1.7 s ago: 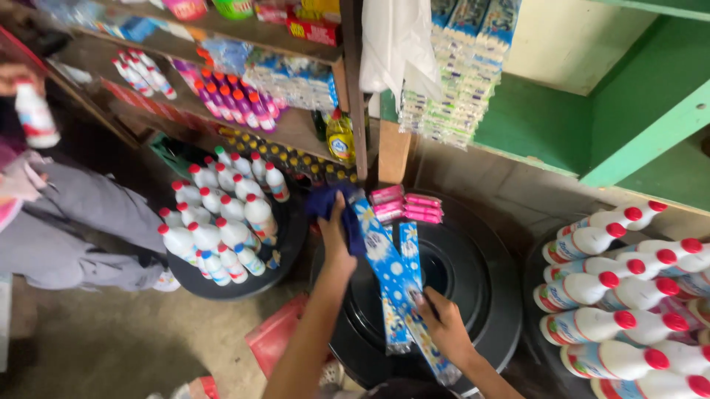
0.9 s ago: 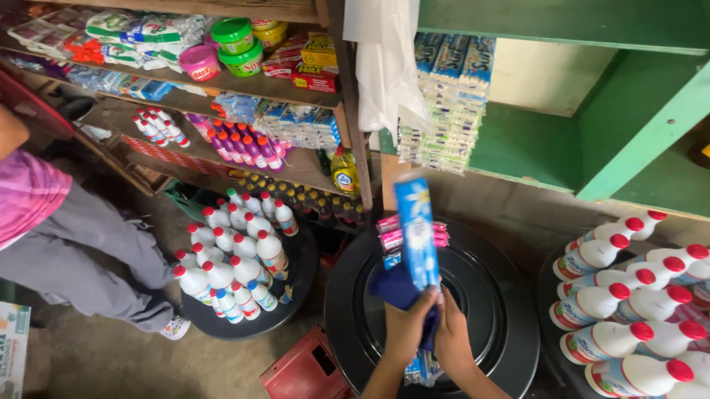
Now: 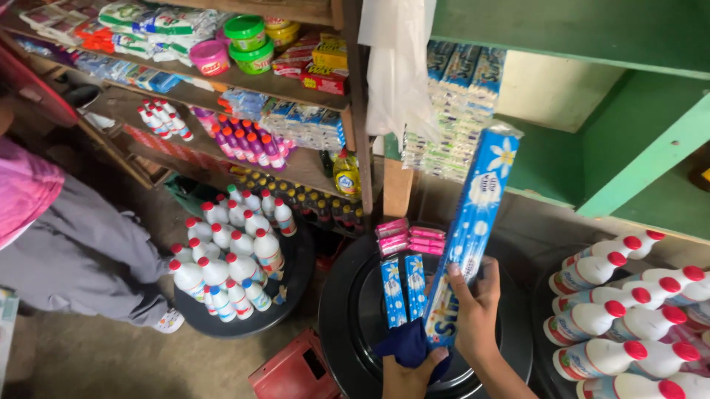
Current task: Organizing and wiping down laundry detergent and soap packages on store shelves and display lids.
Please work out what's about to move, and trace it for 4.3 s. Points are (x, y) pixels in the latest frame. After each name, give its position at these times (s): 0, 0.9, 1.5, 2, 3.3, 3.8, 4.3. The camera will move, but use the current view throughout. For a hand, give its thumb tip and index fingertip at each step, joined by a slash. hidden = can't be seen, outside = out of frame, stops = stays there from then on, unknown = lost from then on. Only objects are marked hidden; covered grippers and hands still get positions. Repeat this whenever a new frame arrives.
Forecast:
dark blue cloth: (408, 345) (459, 314) (416, 199) (420, 130) (394, 203) (368, 324) outside
long blue Surf detergent bar: (468, 238) (468, 219) (454, 114) (454, 73) (469, 61) (468, 81) (468, 81)
long blue Surf detergent bar: (416, 288) (416, 288) (416, 288) (416, 288) (416, 288) (416, 288) (419, 312)
left hand: (442, 354)/(426, 330) (476, 329)/(464, 283) (429, 181)/(426, 188) (426, 111)/(428, 119) (388, 183)/(393, 182) (359, 304)/(371, 307) (344, 388)/(357, 390)
right hand: (455, 270)/(460, 266) (475, 248)/(468, 242) (463, 133)/(459, 132) (448, 138)/(462, 108) (446, 79)/(451, 69) (437, 151)/(439, 125) (412, 340)/(432, 335)

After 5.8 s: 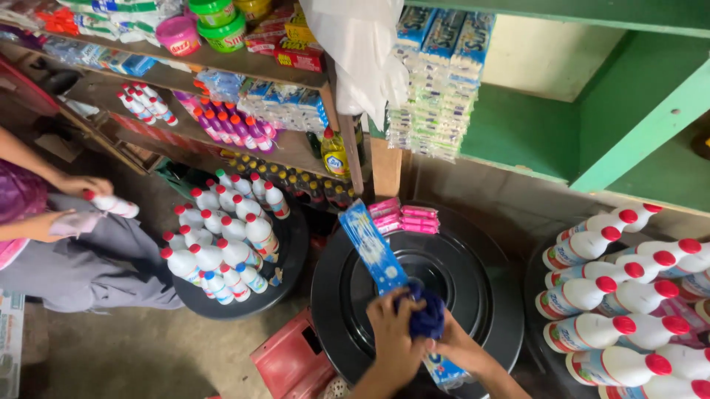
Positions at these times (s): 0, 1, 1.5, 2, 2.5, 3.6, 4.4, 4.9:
dark blue cloth: (422, 310) (373, 261) (436, 256) (437, 266) (397, 224) (395, 155) (415, 163) (431, 118)
long blue Surf detergent bar: (397, 288) (406, 278) (469, 234) (480, 189) (447, 126) (450, 72) (444, 53) (440, 45)
left hand: (433, 331)/(421, 301) (381, 249)/(387, 243) (445, 253)/(449, 252) (459, 274)/(450, 259) (423, 230)/(412, 222) (419, 158)/(405, 152) (434, 169)/(425, 148) (399, 102)/(433, 59)
right hand: (422, 349)/(423, 298) (421, 302)/(408, 292) (472, 268)/(464, 250) (480, 218)/(473, 204) (447, 149)/(469, 120) (432, 140)/(449, 90) (439, 86)/(450, 52) (436, 73)/(443, 43)

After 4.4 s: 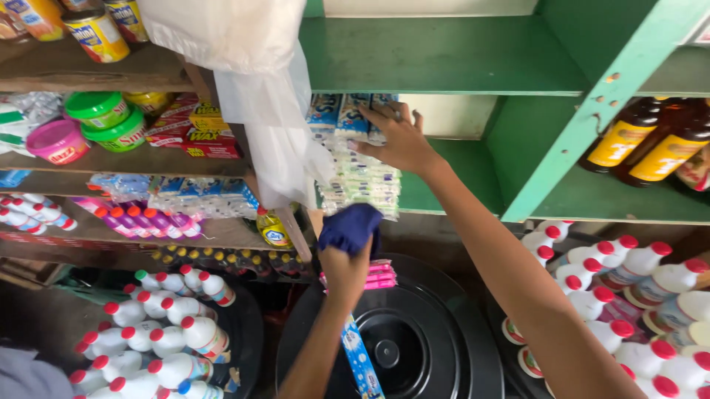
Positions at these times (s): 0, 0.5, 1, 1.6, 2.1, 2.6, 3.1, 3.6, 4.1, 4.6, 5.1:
dark blue cloth: (351, 229) (357, 180) (365, 178) (357, 289) outside outside outside (445, 386) (374, 323) (354, 327) (380, 336)
long blue Surf detergent bar: (355, 114) (351, 109) (374, 130) stops
long blue Surf detergent bar: (361, 360) (361, 360) (361, 360) (361, 360) (361, 360) (376, 374) outside outside outside outside outside
left hand: (372, 231)/(358, 212) (320, 168)/(345, 125) (341, 175)/(350, 126) (348, 294)/(345, 258) outside outside outside outside/(472, 390) (428, 345)/(427, 329) (352, 308)/(351, 331) (401, 339)/(388, 332)
right hand: (357, 144)/(361, 108) (352, 131)/(352, 100) (356, 126)/(357, 95) (364, 165)/(350, 132) (354, 339)/(356, 311) outside/(416, 390) outside outside/(447, 391) outside/(456, 384) outside outside/(443, 388)

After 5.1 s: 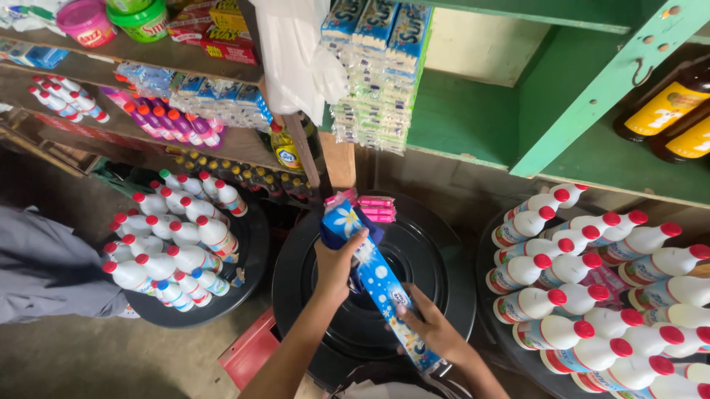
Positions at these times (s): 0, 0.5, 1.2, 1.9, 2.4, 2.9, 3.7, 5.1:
dark blue cloth: (346, 231) (438, 275) (404, 304) (414, 191) (354, 167) (387, 259) (371, 276) (322, 335)
long blue Surf detergent bar: (383, 286) (443, 230) (471, 199) (397, 236) (392, 260) (407, 174) (396, 65) hidden
left hand: (363, 234)/(354, 230) (456, 305)/(452, 272) (414, 293)/(407, 285) (425, 225)/(438, 187) (365, 159)/(372, 167) (409, 271)/(387, 250) (376, 279)/(369, 265) (309, 324)/(314, 321)
right hand: (398, 307)/(396, 286) (457, 259)/(418, 250) (455, 209)/(458, 197) (433, 250)/(401, 239) (398, 292)/(390, 265) (426, 166)/(425, 157) (416, 39)/(420, 39) (409, 188)/(408, 185)

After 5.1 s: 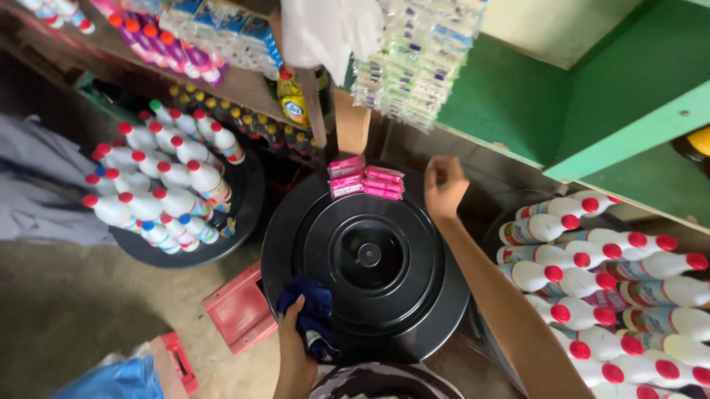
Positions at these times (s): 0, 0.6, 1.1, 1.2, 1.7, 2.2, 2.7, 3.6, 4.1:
dark blue cloth: (311, 314) (258, 313) (225, 313) (219, 312) (266, 287) (253, 289) (253, 287) (313, 252) (446, 246)
bunch of pink Surf soap packs: (384, 183) (384, 183) (372, 181) (363, 192) (345, 224) stops
bunch of pink Surf soap packs: (346, 176) (346, 176) (346, 176) (346, 176) (346, 176) (358, 174) (361, 177) (386, 208) (396, 217)
right hand: (431, 167)/(431, 164) (382, 199)/(382, 165) (375, 196)/(380, 171) (360, 194)/(370, 180) (335, 208)/(338, 179) (354, 180)/(340, 156) (364, 177)/(354, 161) (374, 233)/(396, 208) outside

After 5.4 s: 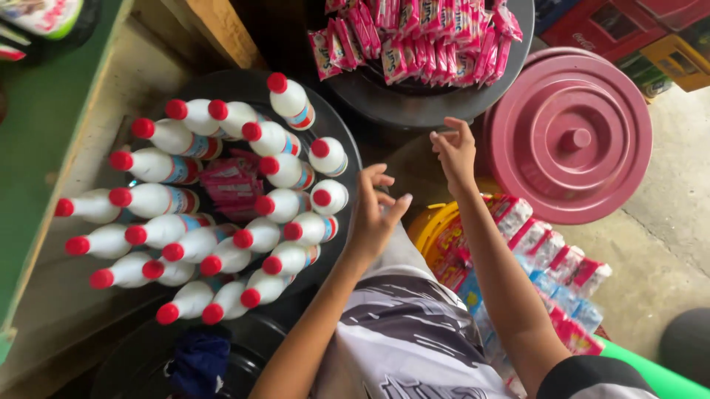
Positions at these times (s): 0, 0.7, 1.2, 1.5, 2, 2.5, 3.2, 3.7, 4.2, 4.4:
bunch of pink Surf soap packs: (410, 69) (413, 57) (415, 59) (422, 78) (421, 101) (271, 184) outside outside outside outside
bunch of pink Surf soap packs: (442, 73) (453, 57) (453, 66) (451, 87) (453, 115) (351, 172) outside outside outside outside
left hand: (405, 200)/(381, 171) (437, 71)/(393, 69) (441, 68)/(395, 76) (438, 102)/(411, 104) (445, 122)/(425, 123) (341, 218)/(294, 186) outside outside outside outside
right hand: (431, 136)/(442, 124) (432, 79)/(462, 65) (435, 94)/(464, 78) (438, 112)/(463, 100) (442, 138)/(462, 123) (365, 206)/(351, 130) outside outside outside outside

